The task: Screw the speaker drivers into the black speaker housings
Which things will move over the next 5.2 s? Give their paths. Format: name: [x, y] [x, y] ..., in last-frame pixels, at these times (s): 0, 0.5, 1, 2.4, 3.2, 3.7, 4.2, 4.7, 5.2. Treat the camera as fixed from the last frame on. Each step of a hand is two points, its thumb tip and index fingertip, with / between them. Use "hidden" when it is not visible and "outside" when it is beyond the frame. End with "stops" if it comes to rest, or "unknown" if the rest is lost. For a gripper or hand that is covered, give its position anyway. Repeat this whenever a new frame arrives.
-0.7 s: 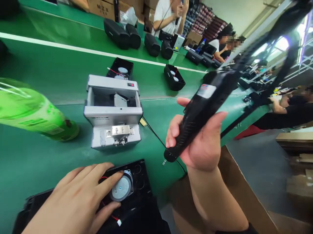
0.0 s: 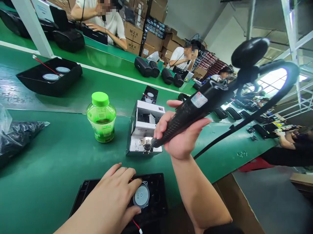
black electric screwdriver: [188, 114] [193, 117] [258, 168] [197, 154] [196, 152] [195, 160] [198, 179] [203, 184] [210, 136]
left hand: [130, 207]/[140, 189] [135, 186]/[142, 171] [142, 181]/[148, 189] [128, 204]/[132, 192] unknown
right hand: [213, 113]/[168, 106] [225, 114]/[172, 104] unknown

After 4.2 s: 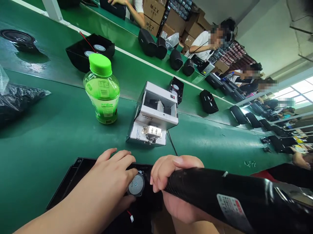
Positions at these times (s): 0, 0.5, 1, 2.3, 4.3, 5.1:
black electric screwdriver: [225, 198] [221, 201] hidden outside [223, 139] [163, 171]
left hand: [124, 192]/[135, 181] [123, 189]/[135, 179] [129, 190]/[137, 179] [125, 186]/[134, 178] [114, 214]/[123, 209] [115, 217]/[123, 212]
right hand: [192, 185]/[164, 141] [221, 226]/[181, 158] unknown

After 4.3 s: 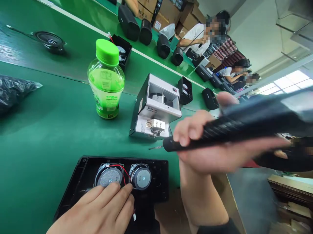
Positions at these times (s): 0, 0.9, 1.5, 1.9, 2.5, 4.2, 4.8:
black electric screwdriver: [240, 124] [186, 155] [193, 165] [197, 171] [263, 103] hidden hidden

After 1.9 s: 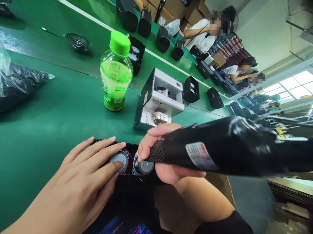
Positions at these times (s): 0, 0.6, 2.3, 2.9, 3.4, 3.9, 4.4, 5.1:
black electric screwdriver: [198, 148] [254, 85] hidden hidden [261, 86] [256, 124] [213, 126] [196, 126]
left hand: [119, 172]/[124, 169] [122, 176]/[125, 167] [113, 184]/[124, 168] [112, 185]/[124, 168] [118, 174]/[121, 159] [110, 165]/[118, 159] [112, 169]/[119, 160] [113, 168]/[118, 158]

